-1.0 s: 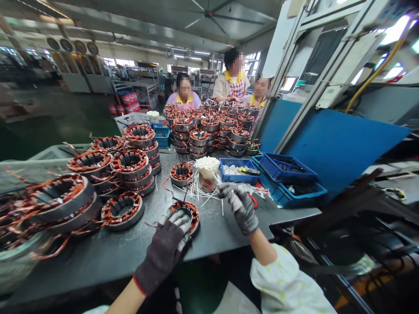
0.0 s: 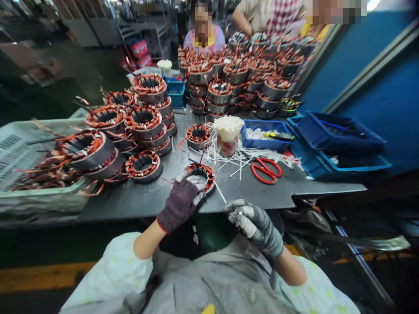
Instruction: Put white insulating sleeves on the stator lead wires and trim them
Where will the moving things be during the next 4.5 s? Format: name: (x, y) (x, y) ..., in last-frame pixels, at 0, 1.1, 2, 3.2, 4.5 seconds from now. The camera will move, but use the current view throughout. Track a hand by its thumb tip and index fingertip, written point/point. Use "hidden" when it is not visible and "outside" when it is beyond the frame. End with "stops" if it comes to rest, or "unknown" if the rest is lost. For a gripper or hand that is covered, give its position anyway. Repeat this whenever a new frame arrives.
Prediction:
copper-wound stator: (199, 180) (198, 180) (197, 180) (193, 182) (190, 181)
white insulating sleeve: (221, 193) (208, 191) (211, 208) (193, 177) hidden
left hand: (199, 197)/(205, 191) (205, 194)/(207, 188) (206, 193)/(204, 191) (185, 197)/(192, 189) (189, 197)/(198, 189)
right hand: (238, 222)/(229, 225) (211, 192)/(209, 192) (211, 193)/(205, 188) (198, 188)/(195, 187) (246, 162)/(238, 157)

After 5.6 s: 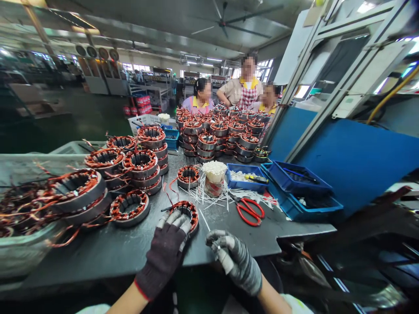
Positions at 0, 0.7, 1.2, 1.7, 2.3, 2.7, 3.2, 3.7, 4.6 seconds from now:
white insulating sleeve: (205, 221) (202, 245) (199, 240) (198, 244) (192, 237) (203, 247) (197, 242) (196, 246) (193, 233)
left hand: (176, 238)/(191, 225) (185, 235)/(191, 227) (188, 235)/(192, 226) (188, 234)/(192, 226) (183, 232)/(189, 223) (178, 233)/(187, 223) (181, 230)/(187, 221) (181, 227)/(184, 216) (189, 228)/(192, 222)
right hand: (220, 251)/(214, 251) (220, 278)/(213, 280) (208, 267)/(204, 273) (211, 275)/(205, 277) (201, 249)/(196, 251) (199, 239)/(198, 234) (192, 233)/(189, 238) (192, 248)/(190, 240) (196, 232)/(197, 234)

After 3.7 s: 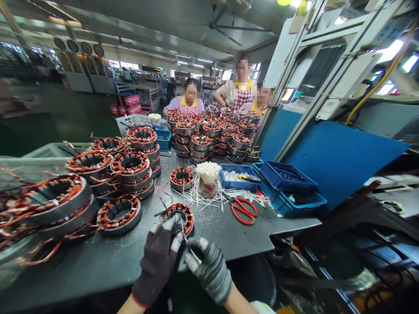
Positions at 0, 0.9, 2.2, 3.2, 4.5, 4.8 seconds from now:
copper-wound stator: (178, 221) (179, 223) (180, 222) (193, 232) (190, 227) (189, 226)
red-handled scissors: (242, 208) (242, 208) (242, 208) (242, 208) (230, 240) (220, 239)
white insulating sleeve: (192, 251) (188, 238) (190, 232) (198, 245) (190, 222) (190, 222)
left hand: (176, 233)/(178, 220) (184, 233)/(187, 226) (187, 238)/(189, 230) (198, 257)/(200, 251) (186, 240)/(186, 239) (186, 240)/(185, 240)
right hand: (188, 254)/(185, 245) (192, 237)/(193, 239) (194, 230)/(196, 236) (203, 221)/(200, 229) (219, 247)/(225, 228) (208, 247)/(216, 232)

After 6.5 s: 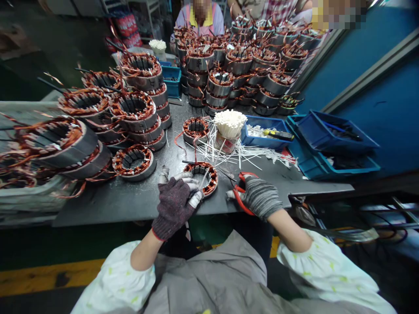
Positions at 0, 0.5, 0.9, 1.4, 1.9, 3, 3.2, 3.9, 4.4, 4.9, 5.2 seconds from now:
copper-wound stator: (200, 180) (201, 179) (200, 180) (197, 182) (125, 155) stops
copper-wound stator: (196, 131) (196, 131) (196, 131) (196, 131) (196, 131) (204, 174) (205, 180) (206, 180) (205, 179) (206, 175) (208, 176)
red-handled scissors: (240, 188) (238, 194) (232, 194) (253, 170) (253, 172) (258, 167) (256, 174) stops
white insulating sleeve: hidden hidden hidden hidden hidden (145, 202) (145, 202) (137, 214) (164, 170) (182, 139) (182, 139)
left hand: (199, 192)/(199, 191) (186, 187)/(192, 178) (184, 186)/(189, 179) (210, 202)/(200, 192) (148, 159)/(134, 161) (217, 190)/(209, 177) (189, 192)/(199, 175) (143, 228)/(134, 210) (200, 148)/(206, 140) (210, 224)/(223, 216) (206, 190)/(211, 180)
right hand: (229, 190)/(240, 181) (232, 202)/(238, 184) (225, 201)/(238, 191) (246, 175)/(240, 168) (243, 177)/(237, 171) (244, 173)/(238, 169) (248, 181)/(241, 176) (209, 193)/(210, 182) (208, 193)/(208, 182) (211, 191)/(207, 188) (226, 183)/(225, 174)

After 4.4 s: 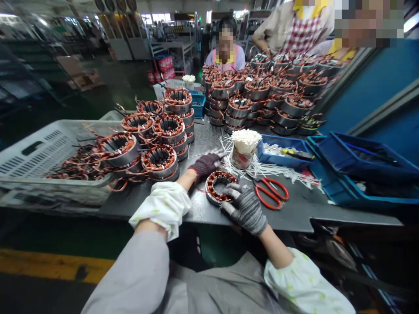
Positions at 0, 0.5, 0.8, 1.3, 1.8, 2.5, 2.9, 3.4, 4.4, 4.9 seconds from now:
white insulating sleeve: (186, 176) (203, 152) stops
white insulating sleeve: hidden hidden hidden hidden hidden hidden hidden (260, 134) (230, 197) (231, 196)
left hand: (218, 160)/(223, 154) (224, 229)/(236, 223) (221, 198)/(226, 190) (217, 201)/(224, 196) (217, 197)/(223, 191) (221, 200)/(225, 189) (222, 200)/(227, 191) (222, 200)/(227, 191) (222, 193)/(216, 174) (226, 195)/(231, 189)
right hand: (223, 202)/(223, 191) (226, 199)/(222, 197) (240, 194)/(240, 186) (246, 186)/(245, 183) (231, 187)/(228, 185) (274, 142)/(274, 141) (267, 130)/(267, 132) (260, 130)/(261, 128) (232, 206)/(227, 201) (233, 201)/(234, 199)

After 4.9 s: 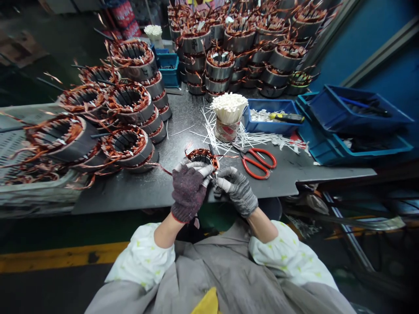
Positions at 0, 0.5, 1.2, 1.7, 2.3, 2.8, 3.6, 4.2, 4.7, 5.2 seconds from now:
copper-wound stator: (202, 165) (202, 165) (200, 166) (210, 173) (204, 174) (199, 175) (200, 167) stops
white insulating sleeve: hidden hidden hidden hidden hidden (229, 146) (216, 191) (211, 186) (213, 186) (210, 179)
left hand: (208, 176)/(214, 168) (209, 183)/(215, 173) (207, 182)/(208, 172) (218, 196)/(220, 191) (209, 193)/(211, 191) (203, 196)/(213, 185) (201, 183)/(206, 177) (202, 181)/(204, 175) (202, 180)/(204, 176) (204, 180)/(209, 173)
right hand: (216, 181)/(219, 178) (215, 180)/(213, 179) (214, 182)/(212, 184) (223, 172)/(218, 177) (216, 177)/(213, 181) (236, 119)/(238, 121) (232, 217)/(227, 222) (230, 203)/(222, 204) (223, 201)/(217, 200) (212, 182)/(213, 182)

